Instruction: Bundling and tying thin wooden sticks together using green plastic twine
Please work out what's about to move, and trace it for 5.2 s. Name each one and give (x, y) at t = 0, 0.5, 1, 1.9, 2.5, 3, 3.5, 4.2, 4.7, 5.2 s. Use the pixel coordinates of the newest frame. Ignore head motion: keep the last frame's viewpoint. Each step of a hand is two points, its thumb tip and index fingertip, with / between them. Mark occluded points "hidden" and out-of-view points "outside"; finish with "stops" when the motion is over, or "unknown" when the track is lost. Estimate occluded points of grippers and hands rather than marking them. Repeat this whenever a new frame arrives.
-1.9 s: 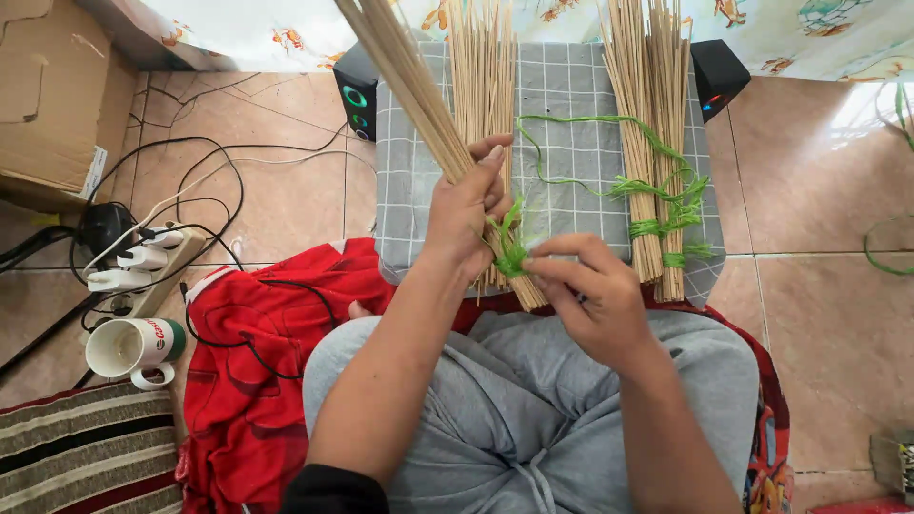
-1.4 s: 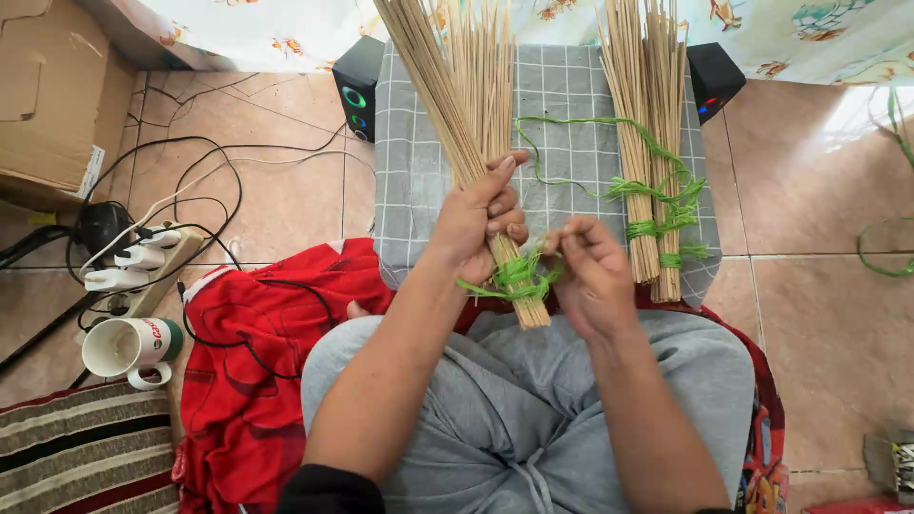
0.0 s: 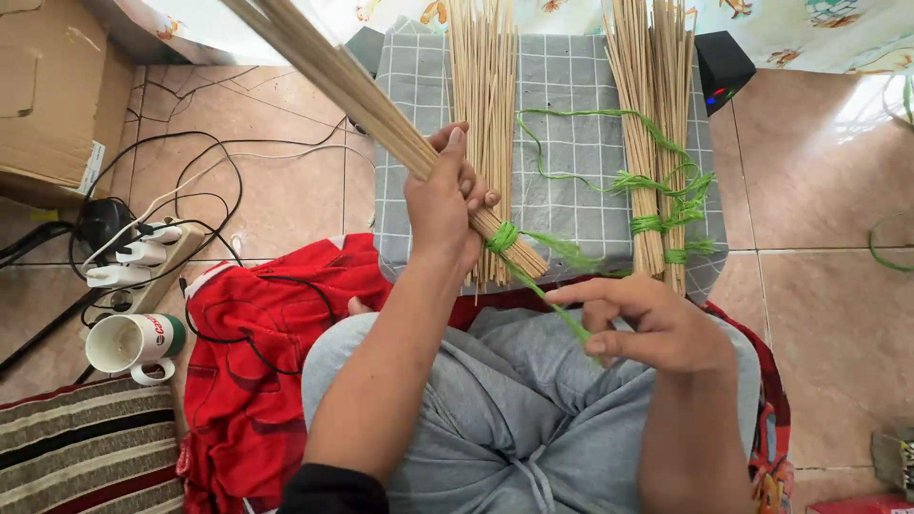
bundle of thin wooden sticks: (393, 131) (382, 129) (249, 176) (214, 181) (260, 162) (378, 153) (438, 131) (444, 120) hidden hidden
green plastic twine: (531, 264) (537, 253) (601, 276) (746, 178) (548, 207) (584, 161) (584, 161) (584, 161) (584, 161) (590, 145)
green plastic twine: (647, 143) (647, 143) (647, 143) (647, 143) (647, 143) (647, 143) (647, 143) (647, 143) (647, 143) (639, 123)
left hand: (453, 132)/(462, 128) (455, 138)/(472, 127) (327, 134)/(344, 125) (286, 143)/(307, 131) (335, 133)/(353, 127) (444, 170)/(461, 174) (462, 181)/(431, 163) (457, 176)/(429, 157) (459, 175)/(429, 149) (465, 171)/(429, 144)
right hand: (595, 332)/(561, 283) (518, 273)/(524, 215) (590, 245)/(584, 253) outside (539, 223)/(536, 208) (569, 203)/(616, 160) (465, 288)/(497, 221) (719, 217)/(738, 185) (660, 178)/(697, 136) (680, 85)/(692, 74)

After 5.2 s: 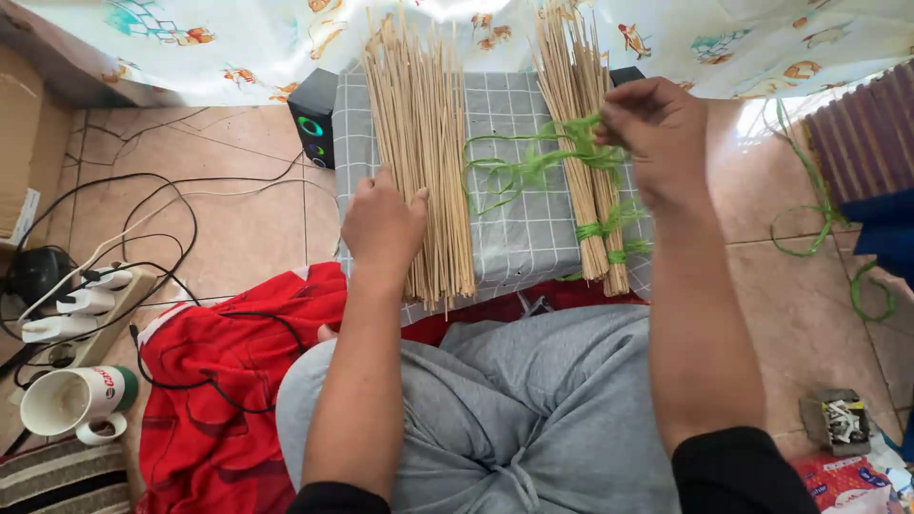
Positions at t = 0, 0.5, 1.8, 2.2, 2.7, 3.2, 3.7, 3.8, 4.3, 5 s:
bundle of thin wooden sticks: (604, 171) (604, 171) (603, 164) (660, 167) (413, 152) (341, 149) (353, 149) (351, 149) (297, 159) (385, 159)
green plastic twine: (536, 164) (511, 181) hidden hidden hidden hidden hidden hidden hidden hidden
green plastic twine: (574, 143) (531, 177) hidden hidden hidden hidden hidden hidden hidden hidden
green plastic twine: (621, 256) (621, 256) (617, 252) (677, 289) (523, 261) (468, 260) (453, 271) (452, 270) (451, 243) (503, 267)
left hand: (423, 196)/(386, 174) (423, 195)/(386, 171) (426, 195)/(388, 164) (440, 184)/(407, 152) (490, 190)/(486, 170) (415, 158)/(414, 134) (425, 166)/(421, 136) (423, 164)/(418, 136) (368, 150)/(361, 147) (441, 171)/(438, 148)
right hand: (604, 109)/(612, 100) (606, 158)/(613, 137) (622, 249)/(634, 224) (696, 278)/(687, 249) (499, 292)/(555, 215) (461, 278)/(477, 222) (486, 257)/(478, 250) (485, 256)/(480, 256) (451, 297)/(457, 295) (539, 258)/(531, 229)

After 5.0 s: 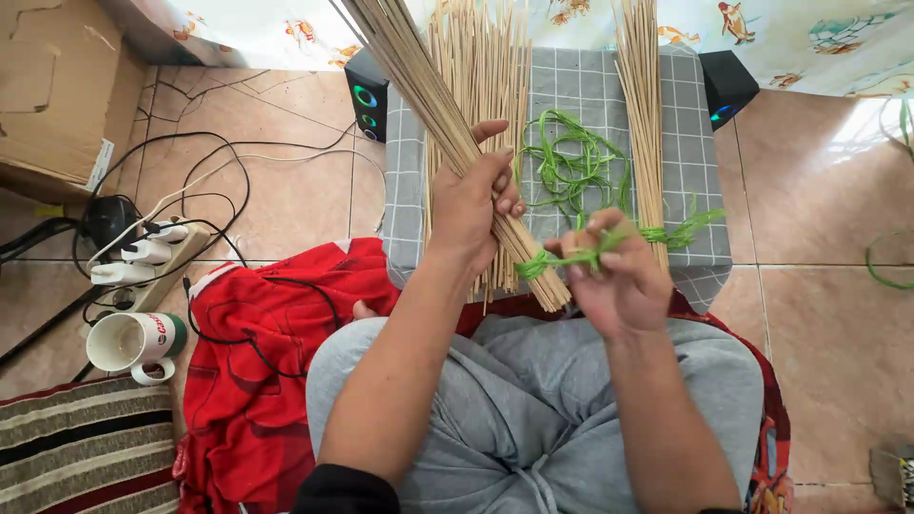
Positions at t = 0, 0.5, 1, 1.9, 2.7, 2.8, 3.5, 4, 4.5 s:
bundle of thin wooden sticks: (450, 131) (432, 134) (374, 135) (263, 156) (290, 147) (290, 149) (356, 129) (483, 157) hidden
pile of loose wooden sticks: (486, 114) (486, 114) (486, 114) (486, 114) (486, 114) (486, 114) (486, 114) (486, 114) (503, 127)
green plastic twine: (557, 260) (520, 270) (536, 250) (586, 207) (509, 223) (507, 217) (667, 132) stops
left hand: (504, 149)/(503, 124) (481, 145)/(477, 111) (433, 135)/(411, 102) (351, 136)/(330, 121) (415, 148)/(395, 130) (405, 143)/(386, 127) (431, 164)/(418, 144) (501, 180)/(460, 144) (475, 178)/(457, 127)
right hand: (598, 255)/(594, 223) (632, 254)/(619, 210) (564, 264)/(550, 253) (837, 223)/(796, 228) (503, 236)/(514, 188) (508, 229)/(512, 192) (658, 223)/(647, 166) (619, 226)/(632, 184) (705, 208)/(723, 178)

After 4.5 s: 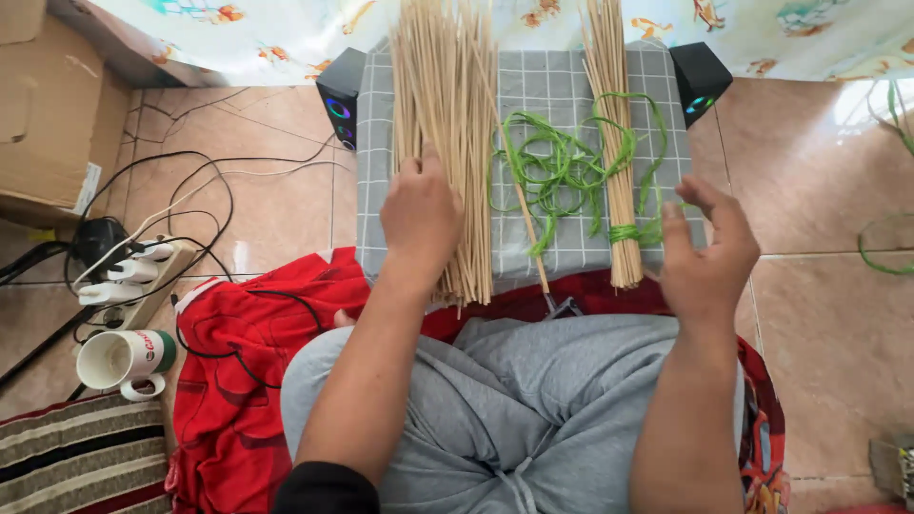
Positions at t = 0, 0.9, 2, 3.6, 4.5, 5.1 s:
bundle of thin wooden sticks: (614, 140) (614, 140) (614, 140) (877, 200) (374, 139) (382, 144)
green plastic twine: (636, 231) (636, 231) (636, 231) outside (480, 272) (481, 278)
left hand: (445, 191)/(424, 143) (434, 186)/(424, 153) (505, 214)/(464, 150) (518, 189)/(499, 183) (433, 152)/(437, 135) (446, 162)/(439, 139)
right hand: (669, 212)/(684, 182) (536, 276)/(549, 214) (646, 235)/(689, 200) outside (502, 292)/(508, 239) (504, 267)/(503, 265)

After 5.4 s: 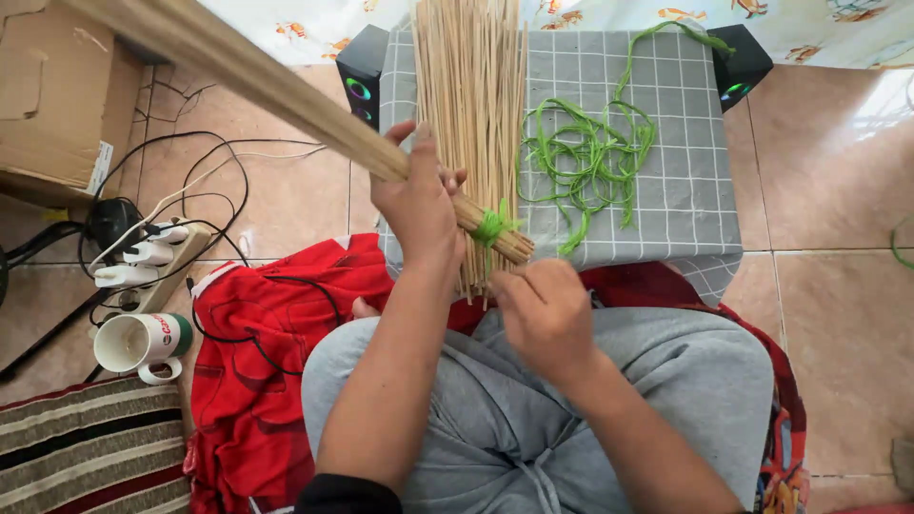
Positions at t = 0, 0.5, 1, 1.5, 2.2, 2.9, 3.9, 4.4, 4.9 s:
bundle of thin wooden sticks: (336, 126) (421, 129) (438, 143) (440, 150) (452, 139) (290, 149) (466, 141) (486, 141) (555, 142)
green plastic twine: (493, 228) (507, 246) (512, 273) (512, 262) (520, 285) (675, 186) (629, 183) (656, 193) (656, 193)
left hand: (420, 135)/(405, 129) (469, 143)/(459, 129) (487, 150)/(487, 117) (477, 150)/(483, 100) (511, 164)/(502, 117) (372, 143)/(351, 124) (512, 177)/(510, 158) (533, 182)/(527, 166) (508, 181)/(469, 127)
right hand: (494, 275)/(493, 278) (518, 260)/(513, 259) (546, 287)/(562, 314) (597, 239)/(566, 233) (524, 257)/(496, 238) (641, 183)/(656, 165) (536, 206)/(540, 178) (515, 291)/(536, 221) (544, 251)/(570, 198)

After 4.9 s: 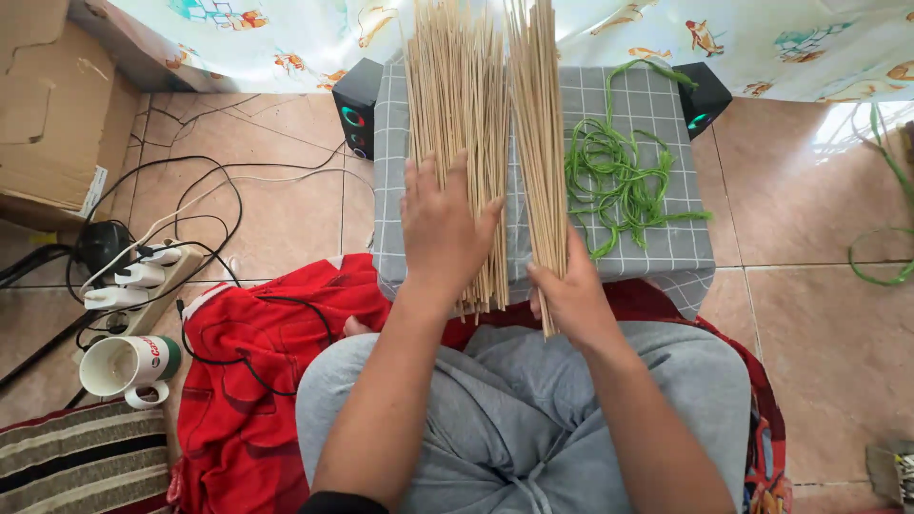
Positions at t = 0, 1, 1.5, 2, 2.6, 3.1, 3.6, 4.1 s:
bundle of thin wooden sticks: (541, 164) (513, 158) hidden hidden hidden hidden hidden hidden
pile of loose wooden sticks: (460, 154) (474, 156) (481, 155) (482, 159) (486, 168) (490, 160) stops
left hand: (497, 201)/(459, 151) (507, 228)/(473, 182) (504, 220)/(475, 176) (429, 198)/(399, 169) (436, 217)/(412, 180) (437, 203)/(406, 162) (435, 203)/(409, 155) (437, 207)/(403, 151)
right hand: (534, 267)/(557, 216) (507, 247)/(517, 221) (502, 256)/(520, 213) (510, 249)/(524, 215) (500, 270)/(508, 231) (442, 324)/(446, 266) stops

